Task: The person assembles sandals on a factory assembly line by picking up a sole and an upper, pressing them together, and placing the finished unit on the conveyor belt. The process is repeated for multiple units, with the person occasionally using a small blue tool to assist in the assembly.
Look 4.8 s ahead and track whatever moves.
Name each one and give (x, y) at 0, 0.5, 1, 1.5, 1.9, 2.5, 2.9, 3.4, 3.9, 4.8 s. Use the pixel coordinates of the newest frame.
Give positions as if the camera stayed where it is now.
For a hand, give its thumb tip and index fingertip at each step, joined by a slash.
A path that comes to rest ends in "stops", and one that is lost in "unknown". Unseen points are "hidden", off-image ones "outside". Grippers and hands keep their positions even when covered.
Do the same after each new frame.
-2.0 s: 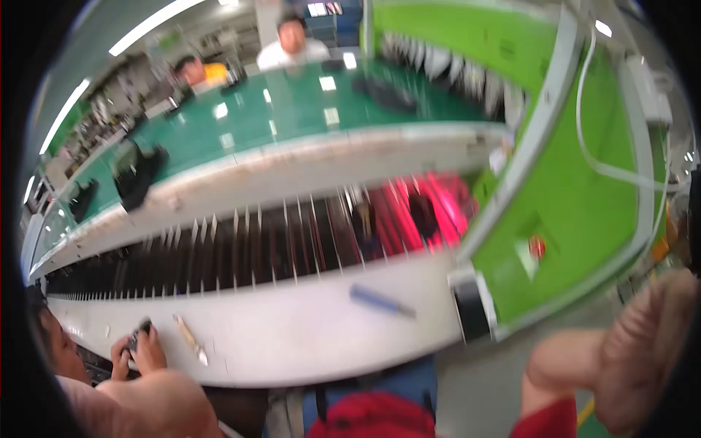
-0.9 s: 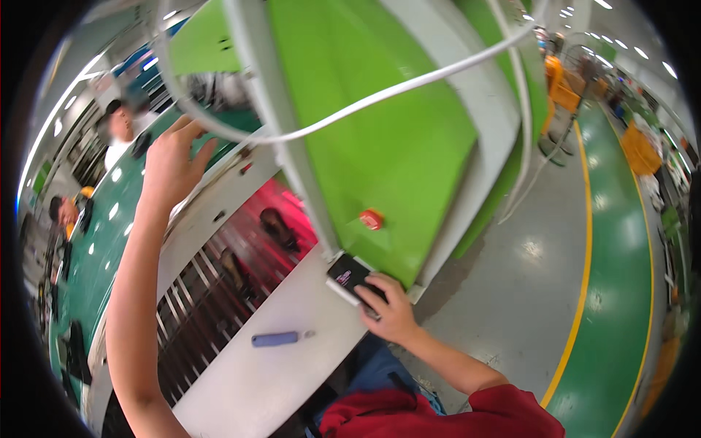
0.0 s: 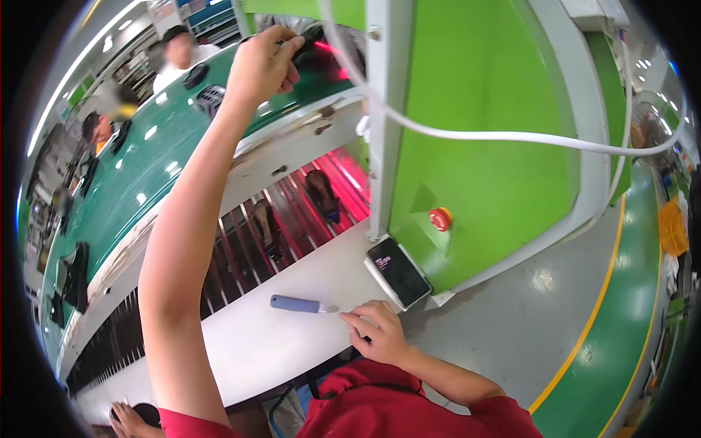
black rubber sole: (308, 39) (194, 309) (245, 318) (231, 328) (270, 349) (256, 315) (258, 313) (204, 328) (228, 342) (245, 353)
glossy black shoe upper on green last: (322, 195) (322, 195) (322, 195) (322, 195) (322, 195) (319, 194) (302, 196) (256, 318) (213, 346) (213, 346)
blue-handled tool: (302, 304) (302, 304) (302, 304) (329, 278) (330, 282) (344, 290) stops
left hand: (299, 43)/(295, 44) (148, 296)/(160, 299) (240, 333)/(222, 308) (203, 333)/(199, 323) (258, 349)/(259, 345) (232, 289)/(227, 281) (236, 287)/(229, 281) (217, 322)/(204, 316) (240, 338)/(228, 333) (227, 319)/(223, 308)
right hand: (353, 328)/(343, 316) (233, 310)/(221, 255) (259, 317)/(250, 301) (336, 290)/(325, 271) (333, 296)/(331, 272) (324, 215)/(342, 200) (317, 195)/(329, 182) (325, 341)/(299, 333) (255, 350)/(239, 316) (266, 319)/(261, 286)

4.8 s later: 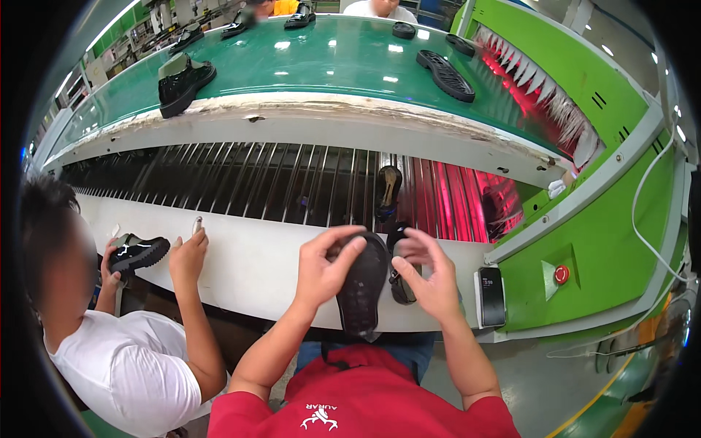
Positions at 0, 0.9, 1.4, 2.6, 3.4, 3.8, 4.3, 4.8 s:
black rubber sole: (363, 283) (345, 278) (347, 279) (342, 308) (355, 265) (355, 264) (359, 271) (350, 269)
glossy black shoe upper on green last: (402, 263) (402, 263) (402, 263) (402, 263) (402, 263) (421, 252) (405, 275) (377, 289)
left hand: (357, 242)/(358, 230) (334, 233)/(332, 230) (338, 233)/(335, 228) (340, 316)/(336, 301) (341, 225)/(339, 213) (320, 211)/(348, 213) (332, 245)/(351, 226) (377, 291)/(360, 241)
right hand: (395, 266)/(407, 236) (375, 99)/(361, 65) (374, 108)/(346, 76) (348, 325)/(352, 309) (395, 278)/(424, 242) (399, 288)/(416, 261) (386, 332)/(428, 298) (369, 349)/(398, 312)

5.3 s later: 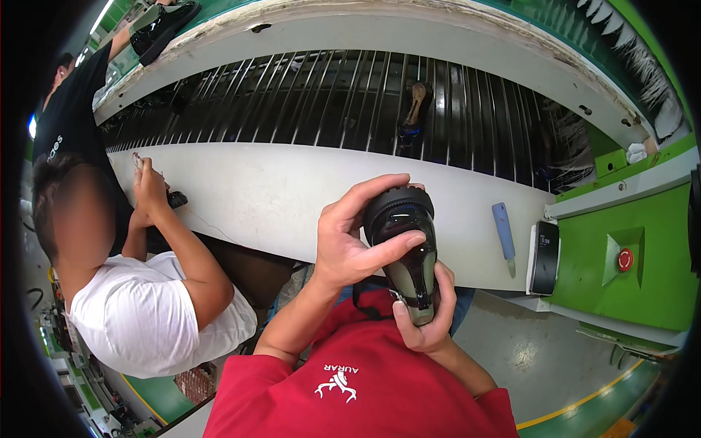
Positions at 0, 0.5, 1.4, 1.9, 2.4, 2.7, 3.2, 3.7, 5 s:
black rubber sole: (392, 205) (391, 204) (402, 185) (430, 177) (422, 178) (401, 146) (373, 198) (374, 202) (445, 212)
glossy black shoe upper on green last: (407, 261) (407, 259) (415, 251) (458, 213) (447, 216) (416, 215) (359, 283) (352, 282) (400, 238)
left hand: (418, 239)/(402, 176) (415, 235)/(401, 180) (424, 213)/(412, 165) (421, 215)/(413, 183) (413, 218)/(406, 199) (395, 214)/(369, 161) (318, 213)/(339, 177) (328, 221)/(336, 175) (424, 261)/(392, 191)
right hand: (397, 303)/(434, 264) (397, 302)/(432, 263) (407, 287)/(448, 242) (471, 252)/(487, 199) (455, 253)/(479, 199) (413, 266)/(456, 219) (377, 254)/(396, 200) (392, 230)/(392, 211) (416, 238)/(447, 164)

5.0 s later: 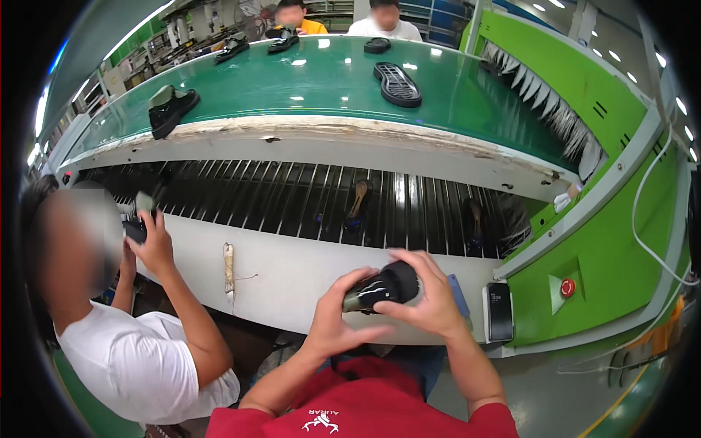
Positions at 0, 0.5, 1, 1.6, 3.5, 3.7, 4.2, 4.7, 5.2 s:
black rubber sole: (402, 281) (399, 293) (412, 301) (411, 298) (402, 288) (409, 287) (410, 300) (406, 285) (404, 232)
glossy black shoe upper on green last: (370, 292) (364, 308) (380, 316) (379, 312) (368, 303) (368, 307) (375, 310) (372, 297) (362, 242)
left hand: (390, 321)/(362, 270) (386, 319)/(369, 286) (397, 327)/(383, 296) (397, 323)/(382, 292) (389, 318)/(369, 281) (389, 323)/(368, 283) (395, 325)/(381, 288) (391, 312)/(374, 277) (390, 259)/(310, 173)
right hand: (381, 301)/(400, 247) (355, 49)/outside (297, 70)/outside (337, 54)/outside (391, 306)/(388, 258) (404, 302)/(392, 265) (419, 316)/(397, 274) (450, 271)/(515, 118) (437, 226)/(524, 91)

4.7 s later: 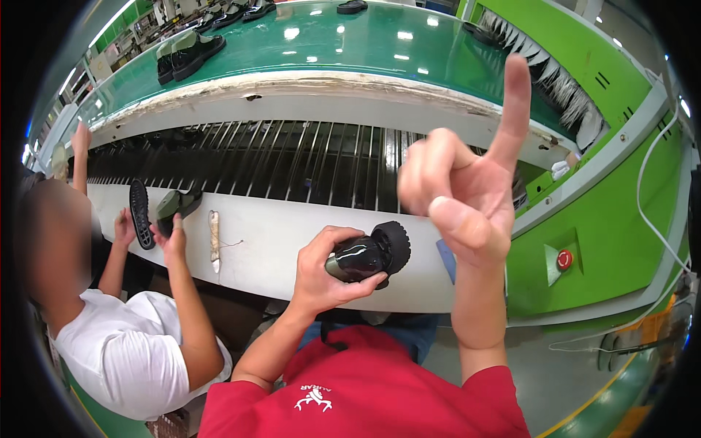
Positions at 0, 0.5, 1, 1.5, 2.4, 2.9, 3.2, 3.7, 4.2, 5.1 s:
black rubber sole: (393, 246) (388, 186) (368, 251) (379, 229) (393, 233) (385, 232) (376, 232) (365, 233) (369, 233) (341, 257)
glossy black shoe upper on green last: (357, 258) (344, 197) (340, 216) (346, 228) (361, 240) (351, 242) (346, 239) (338, 240) (347, 238) (318, 240)
left hand: (378, 275)/(360, 237) (375, 216)/(288, 125) (361, 221)/(311, 148) (371, 245)/(333, 176) (382, 256)/(351, 192) (373, 258)/(348, 209) (366, 261)/(345, 216) (352, 262)/(334, 221) (359, 262)/(344, 220) (315, 225)/(309, 206)
right hand: (437, 225)/(510, 63) (423, 176)/(520, 45) (433, 266)/outside (355, 192)/(329, 129) unknown

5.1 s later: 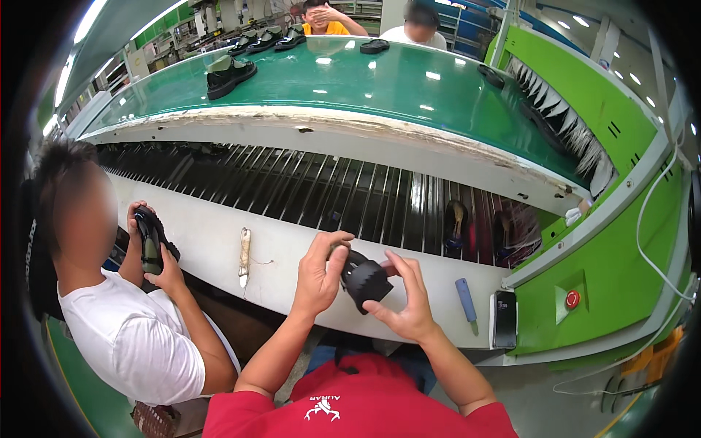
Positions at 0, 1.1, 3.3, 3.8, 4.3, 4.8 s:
black rubber sole: (371, 287) (383, 302) (380, 308) (375, 305) (380, 299) (369, 302)
glossy black shoe upper on green last: (352, 269) (370, 287) (378, 291) (367, 287) (373, 283) (366, 284)
left hand: (350, 255)/(346, 238) (363, 319)/(356, 277) (351, 317)/(367, 274) (360, 315)/(362, 269) (364, 313)/(360, 273) (371, 315)/(363, 274)
right hand: (363, 305)/(384, 255) (429, 292)/(432, 271) (461, 333)/(429, 248) (383, 318)/(379, 282) (378, 391)/(347, 374) (386, 306)/(384, 291)

